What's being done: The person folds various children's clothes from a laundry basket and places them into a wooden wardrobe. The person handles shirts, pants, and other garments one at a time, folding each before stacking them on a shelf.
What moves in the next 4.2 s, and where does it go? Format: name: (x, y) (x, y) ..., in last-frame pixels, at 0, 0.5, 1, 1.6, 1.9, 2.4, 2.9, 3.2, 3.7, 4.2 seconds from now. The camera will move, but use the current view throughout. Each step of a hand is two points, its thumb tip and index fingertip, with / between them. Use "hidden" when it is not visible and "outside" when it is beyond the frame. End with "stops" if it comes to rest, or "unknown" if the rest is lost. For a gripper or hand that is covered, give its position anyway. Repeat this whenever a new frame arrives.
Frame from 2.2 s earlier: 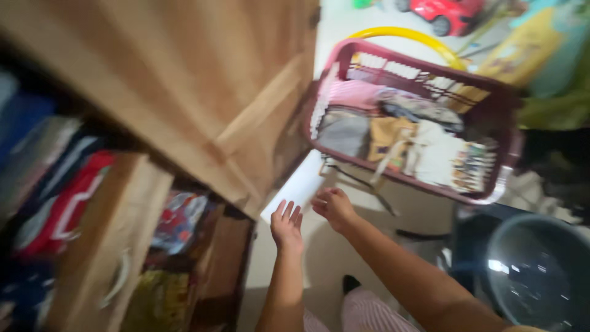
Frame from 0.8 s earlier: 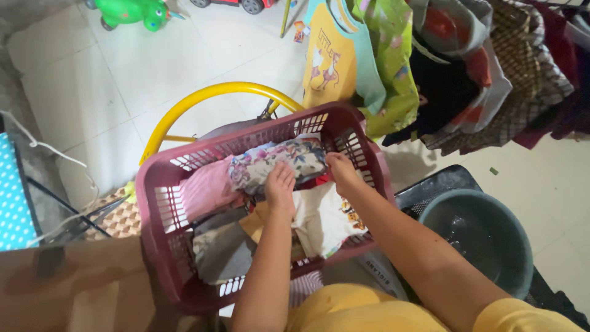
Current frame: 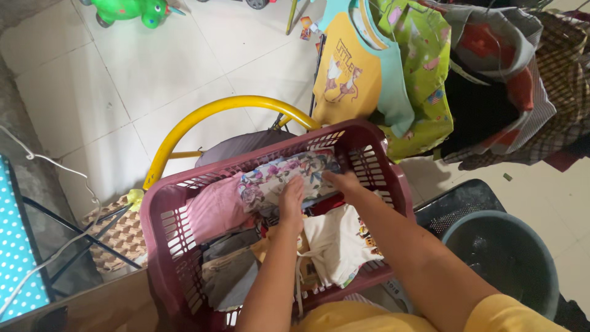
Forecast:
folded clothes stack with floral top: (288, 181) (285, 178) (296, 187) (329, 306) outside outside outside outside outside outside
left hand: (295, 183)/(299, 176) (292, 190)/(306, 194) (245, 226)/(274, 190) (282, 315)/(286, 272) outside outside outside outside outside outside
right hand: (323, 174)/(325, 173) (314, 175)/(315, 168) (317, 188)/(317, 178) outside/(372, 309) (447, 326)/(385, 308) outside outside outside outside outside

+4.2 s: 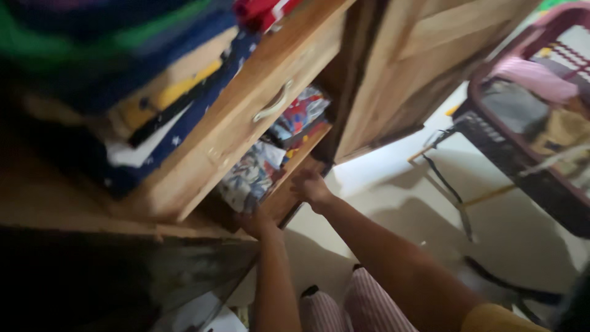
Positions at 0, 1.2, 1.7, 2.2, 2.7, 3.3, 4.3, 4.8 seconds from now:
folded clothes stack with pink pants on top: (537, 81) (537, 81) (537, 81) (537, 81) (537, 81) (526, 120) outside outside
left hand: (257, 198)/(243, 202) outside/(588, 199) outside (529, 132)/(515, 130) (529, 127)/(519, 127) (495, 133)/(487, 136) outside outside
right hand: (298, 183)/(299, 171) outside outside outside (536, 141)/(528, 139) (516, 137)/(513, 138) outside outside

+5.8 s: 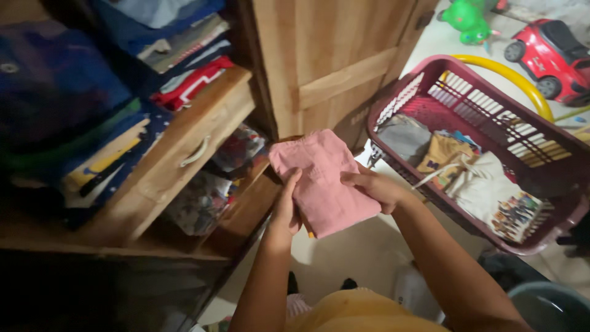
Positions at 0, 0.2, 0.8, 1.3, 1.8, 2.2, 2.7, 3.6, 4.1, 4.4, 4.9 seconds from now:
folded clothes stack with pink pants on top: (324, 183) (300, 169) (90, 57) (47, 110) (27, 99) (36, 67) (36, 67) hidden hidden hidden hidden
folded clothes stack with white cartoon-print shirt: (495, 196) (495, 196) (495, 196) (495, 196) (495, 196) (495, 196) (495, 196) (495, 196) (495, 196) (497, 205) (487, 208)
left hand: (296, 172)/(307, 168) (270, 163)/(276, 155) outside/(4, 51) (0, 138)/outside outside (32, 113)/(10, 87) (209, 94)/(199, 74) (515, 121)/(523, 101) (531, 185)/(537, 175) (496, 212)/(511, 205) (471, 213)/(479, 210)
right hand: (342, 178)/(333, 162) (320, 164)/(314, 148) (101, 51)/(93, 18) (27, 94)/(47, 64) (47, 107)/(31, 92) (77, 89)/(53, 58) (234, 91)/(227, 51) (531, 123)/(545, 100) (550, 208)/(555, 208) (516, 234)/(531, 237) (489, 219)/(500, 217)

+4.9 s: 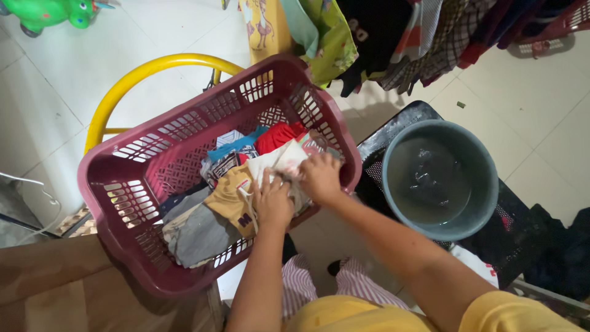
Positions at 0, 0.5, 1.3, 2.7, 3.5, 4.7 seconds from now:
folded clothes stack with white cartoon-print shirt: (290, 171) (294, 171) (282, 179) (260, 235) outside outside
left hand: (290, 197)/(289, 184) (290, 202)/(288, 184) (286, 200)/(284, 187) outside/(203, 255) outside outside
right hand: (302, 181)/(303, 172) (306, 153)/(317, 134) (303, 183)/(311, 161) (299, 261)/(276, 221) outside outside

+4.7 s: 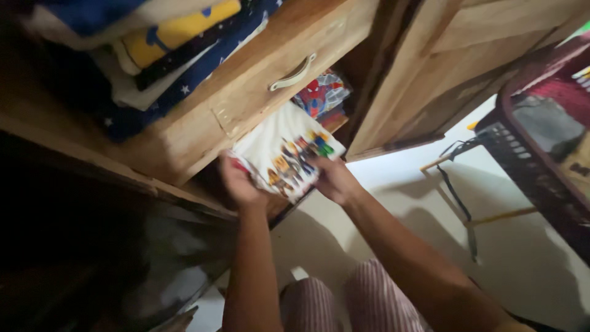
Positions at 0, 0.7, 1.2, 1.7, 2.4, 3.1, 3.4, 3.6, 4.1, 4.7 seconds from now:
folded clothes stack with white cartoon-print shirt: (286, 152) (272, 171) stops
left hand: (232, 158)/(240, 142) (256, 177)/(231, 175) (385, 202)/(366, 183) outside outside (589, 222)/(577, 209) outside/(577, 207) outside/(584, 203) (547, 177)/(530, 191) outside
right hand: (311, 162)/(305, 148) (306, 154)/(306, 155) (434, 195)/(428, 195) outside outside outside/(581, 237) outside/(588, 234) outside outside outside

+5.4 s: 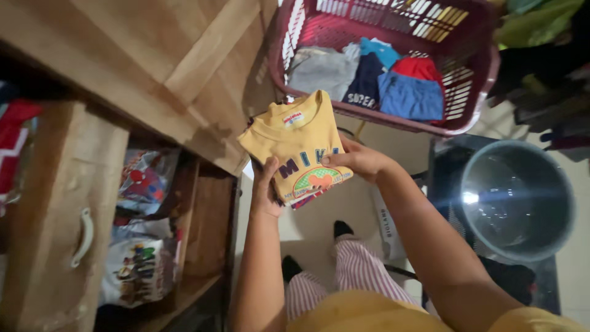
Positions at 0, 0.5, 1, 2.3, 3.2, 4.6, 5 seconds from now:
folded clothes stack with yellow MIKI shirt: (297, 150) (254, 166) (264, 177) (225, 203) (180, 191) (222, 154) (222, 154)
left hand: (275, 161)/(266, 140) (243, 174)/(243, 160) (253, 178)/(255, 169) (196, 208)/(202, 196) (182, 195)/(177, 199) (272, 119)/(274, 116) (321, 99)/(323, 97)
right hand: (325, 163)/(315, 138) (279, 170)/(275, 150) (281, 171)/(279, 168) (240, 189)/(237, 190) (200, 181)/(201, 181) (293, 112)/(297, 107) (360, 96)/(364, 92)

